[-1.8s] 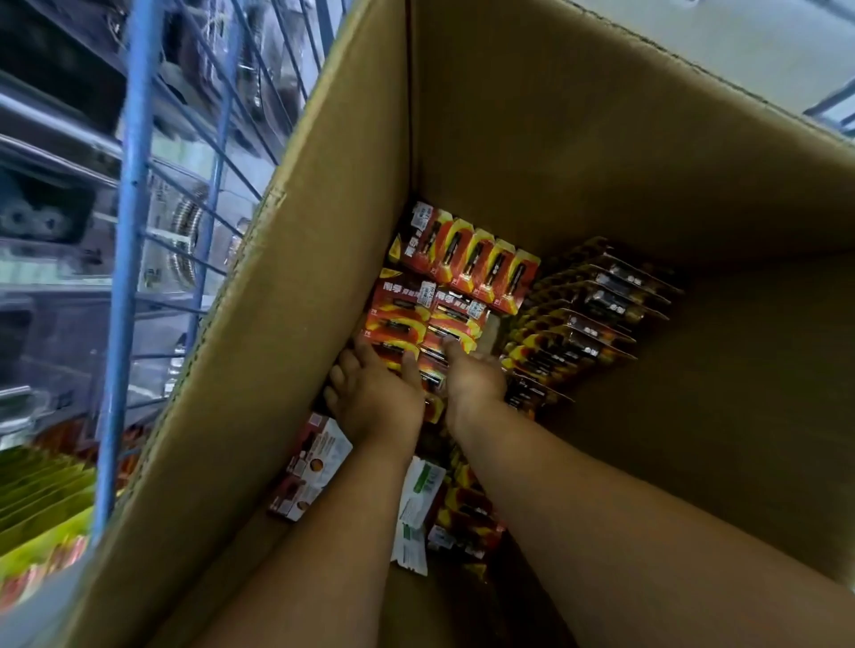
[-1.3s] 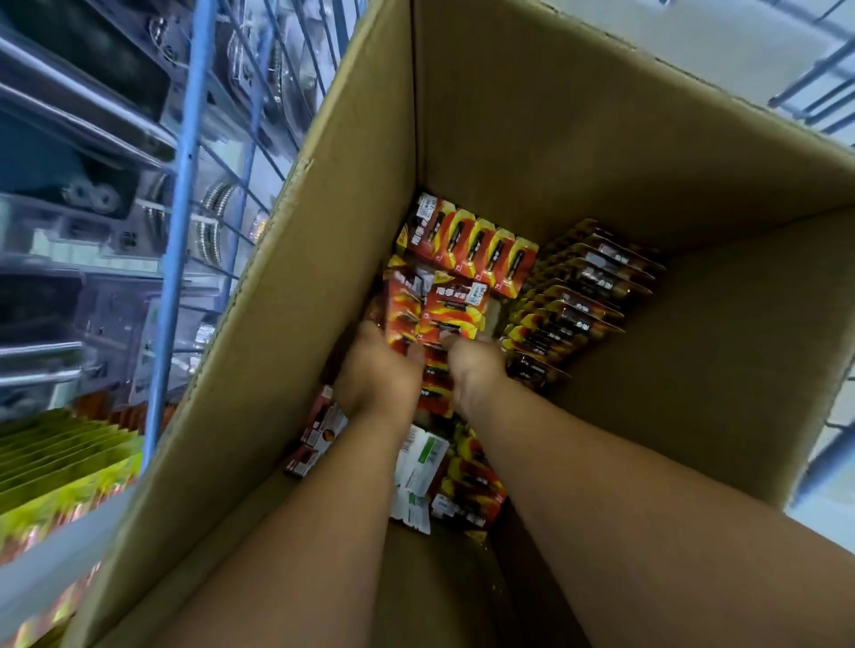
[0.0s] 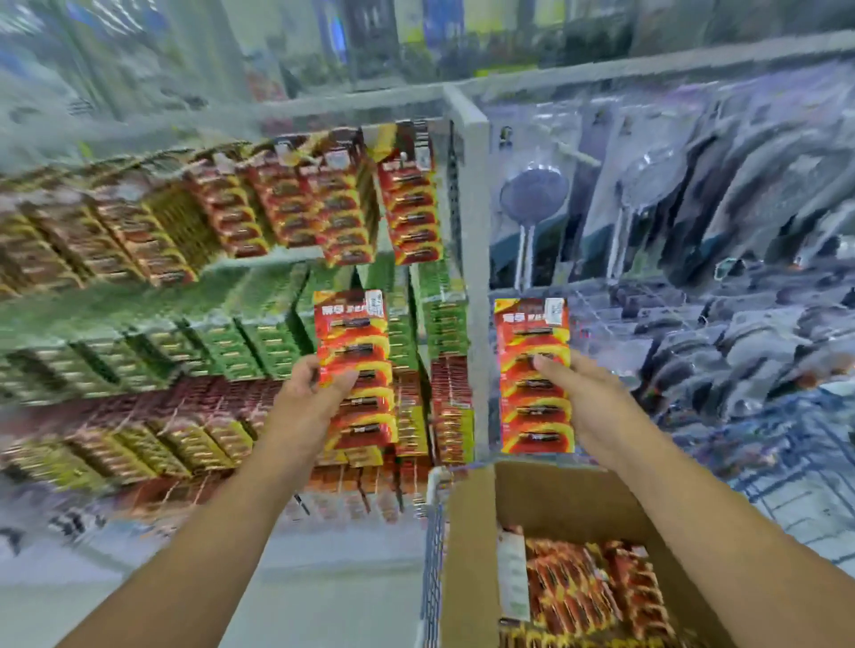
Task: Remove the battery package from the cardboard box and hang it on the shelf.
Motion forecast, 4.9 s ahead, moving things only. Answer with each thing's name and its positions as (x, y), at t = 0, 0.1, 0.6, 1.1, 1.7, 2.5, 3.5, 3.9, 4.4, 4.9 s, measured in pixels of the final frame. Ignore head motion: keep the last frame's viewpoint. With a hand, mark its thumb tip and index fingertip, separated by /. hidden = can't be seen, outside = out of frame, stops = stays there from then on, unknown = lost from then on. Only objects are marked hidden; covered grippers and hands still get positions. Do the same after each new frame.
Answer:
red and yellow battery pack: (354, 370) (300, 353) (159, 270) (178, 232) (196, 242) (200, 242) (232, 216) (231, 209) stops
red and yellow battery pack: (534, 375) (491, 351) (291, 261) (244, 225) (263, 234) (261, 235) (286, 207) stops
left hand: (356, 370)/(347, 358) (299, 353)/(293, 341) (131, 262)/(137, 247) (148, 215)/(153, 205) (169, 228)/(171, 213) (175, 229)/(180, 217) (209, 205)/(208, 217) (215, 250)/(209, 245) (322, 296)/(324, 285) (556, 430)/(551, 413)
right hand: (536, 359)/(523, 357) (490, 332)/(478, 332) (269, 232)/(270, 235) (190, 174)/(234, 187) (217, 191)/(262, 201) (224, 196)/(254, 205) (265, 191)/(295, 205) (260, 248)/(287, 241) (378, 313)/(393, 308) (618, 478)/(628, 483)

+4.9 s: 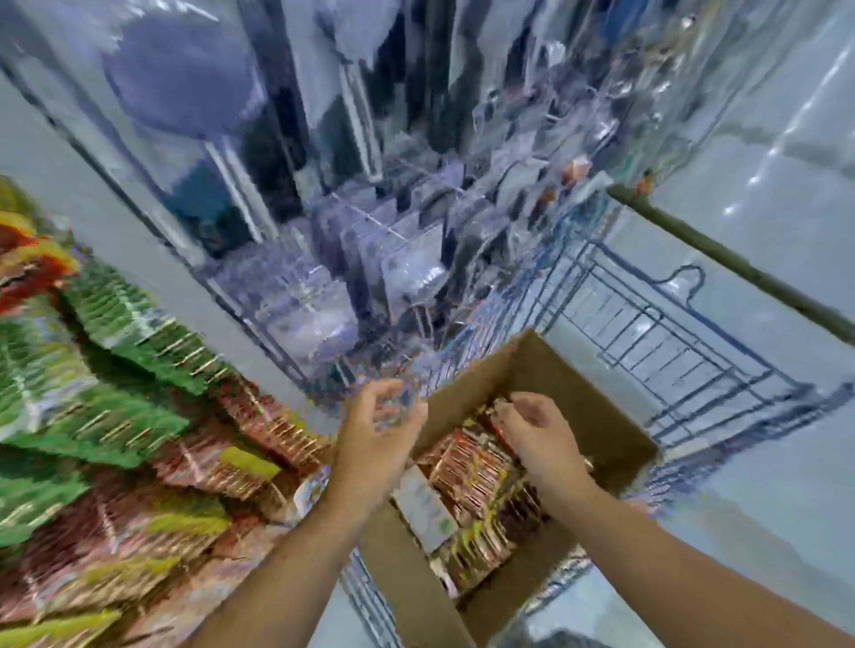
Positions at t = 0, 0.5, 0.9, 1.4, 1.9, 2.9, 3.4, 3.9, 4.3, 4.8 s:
red and yellow battery pack: hidden (469, 436) (461, 454) (459, 458) (447, 459) (345, 526) outside hidden hidden hidden
red and yellow battery pack: hidden (491, 460) (489, 469) (487, 474) (479, 478) (472, 454) outside hidden hidden hidden
left hand: (422, 404)/(406, 386) (479, 432)/(466, 422) (471, 454)/(452, 442) (466, 464)/(442, 446) (450, 448)/(446, 449) (327, 504)/(326, 487) unknown
right hand: (498, 404)/(505, 399) (494, 452)/(501, 457) (485, 455)/(494, 465) (484, 464)/(500, 479) (488, 474)/(481, 471) (472, 419)/(452, 427) outside unknown

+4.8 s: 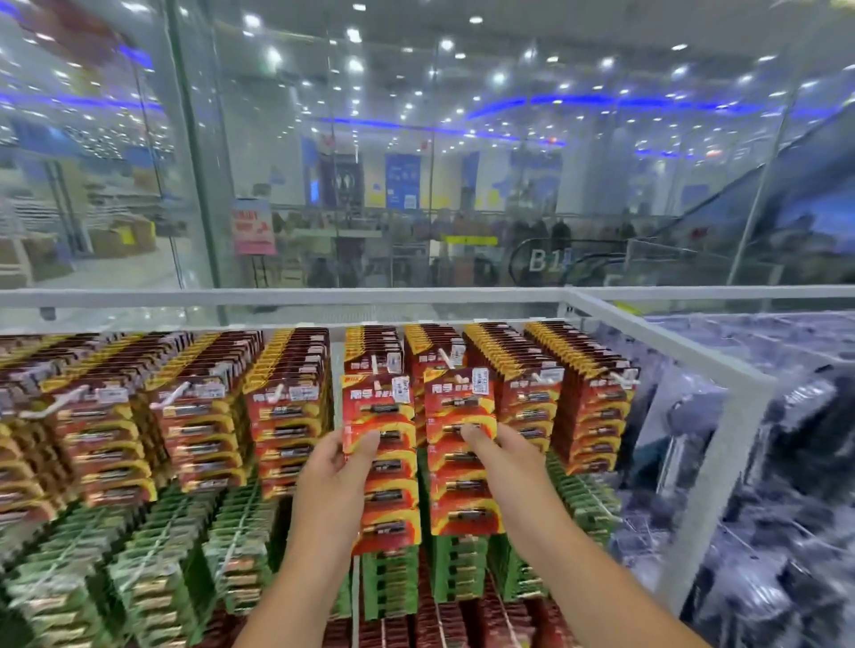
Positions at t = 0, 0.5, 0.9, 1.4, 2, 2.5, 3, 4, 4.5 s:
red and yellow battery pack: (382, 464) (375, 415) (374, 411) (375, 401) stops
red and yellow battery pack: (464, 452) (440, 409) (438, 403) (439, 391) stops
left hand: (373, 421)/(374, 425) (367, 394)/(366, 396) (370, 402)/(356, 404) (384, 441)/(346, 428) (519, 541)/(490, 513) outside outside outside outside
right hand: (478, 419)/(479, 427) (439, 385)/(439, 395) (443, 388)/(451, 397) (433, 436)/(436, 435) (588, 548)/(597, 526) outside outside outside outside

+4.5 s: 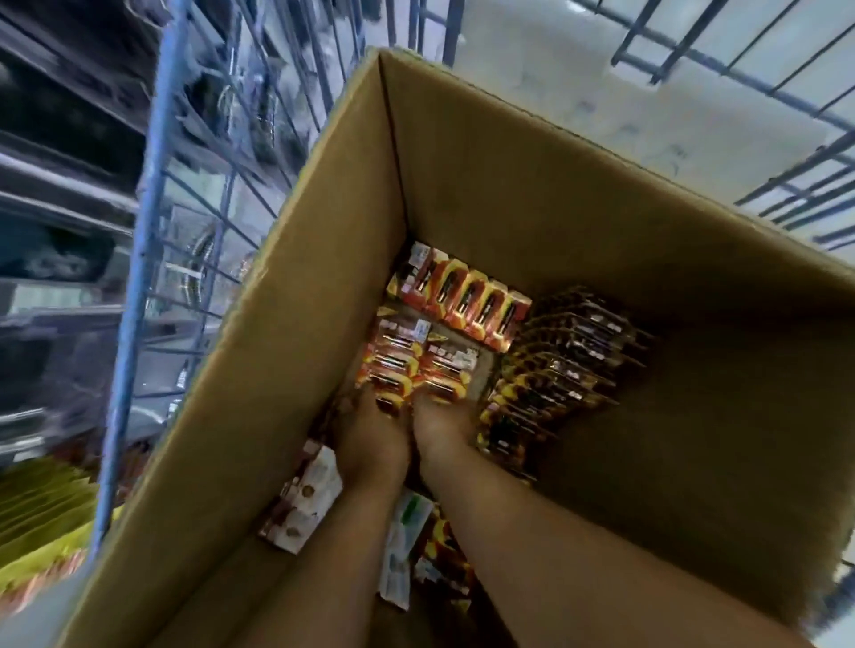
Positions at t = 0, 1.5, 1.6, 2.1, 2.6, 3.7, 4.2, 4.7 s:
red and yellow battery pack: (387, 374) (283, 586) outside hidden hidden hidden hidden hidden
red and yellow battery pack: (440, 394) (583, 436) (594, 514) hidden hidden hidden hidden hidden
left hand: (397, 393)/(366, 378) outside outside unknown
right hand: (416, 379)/(448, 391) (632, 487)/(570, 454) (682, 629)/(553, 549) unknown

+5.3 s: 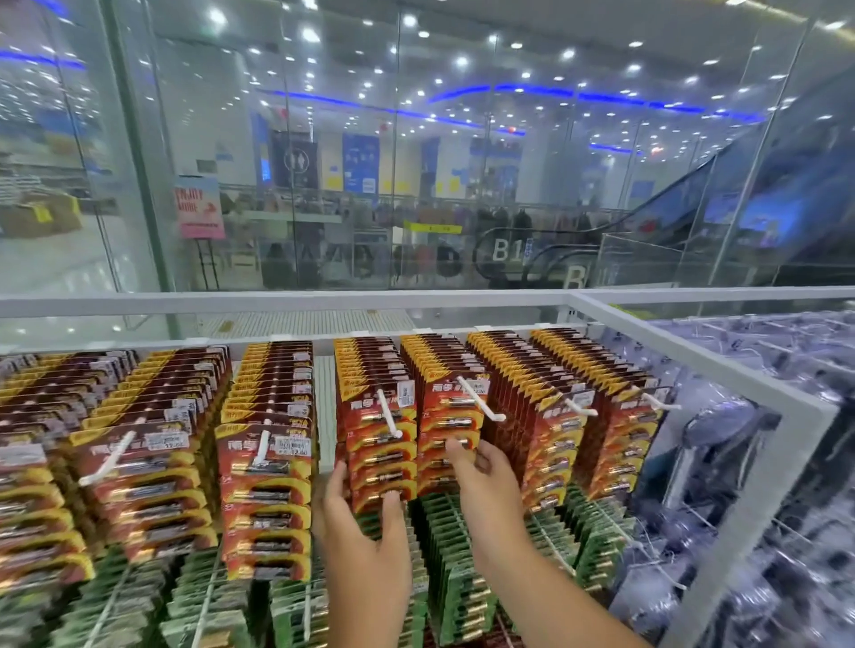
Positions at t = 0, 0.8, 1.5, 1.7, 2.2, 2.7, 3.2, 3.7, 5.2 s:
left hand: (388, 488)/(343, 460) (576, 629)/(560, 599) outside outside outside outside outside outside outside
right hand: (455, 434)/(470, 433) outside outside outside outside outside outside outside outside

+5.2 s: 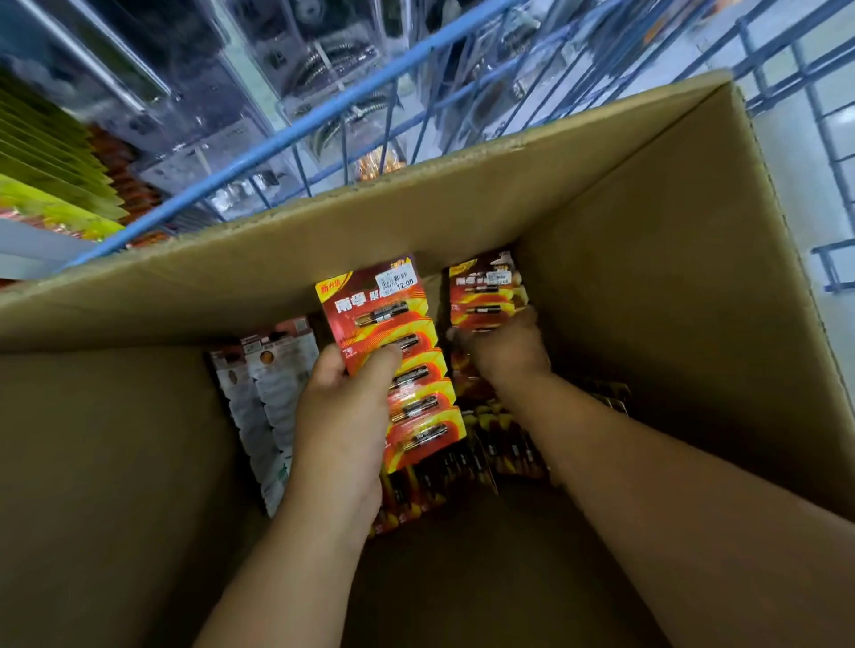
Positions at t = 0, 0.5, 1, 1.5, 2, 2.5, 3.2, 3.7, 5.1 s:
red and yellow battery pack: (393, 365) (323, 478) hidden hidden hidden hidden hidden hidden hidden
red and yellow battery pack: (492, 321) (554, 356) hidden hidden hidden hidden hidden hidden hidden
left hand: (396, 334)/(388, 326) (320, 382)/(311, 355) unknown
right hand: (449, 327)/(509, 309) (530, 348)/(522, 331) unknown

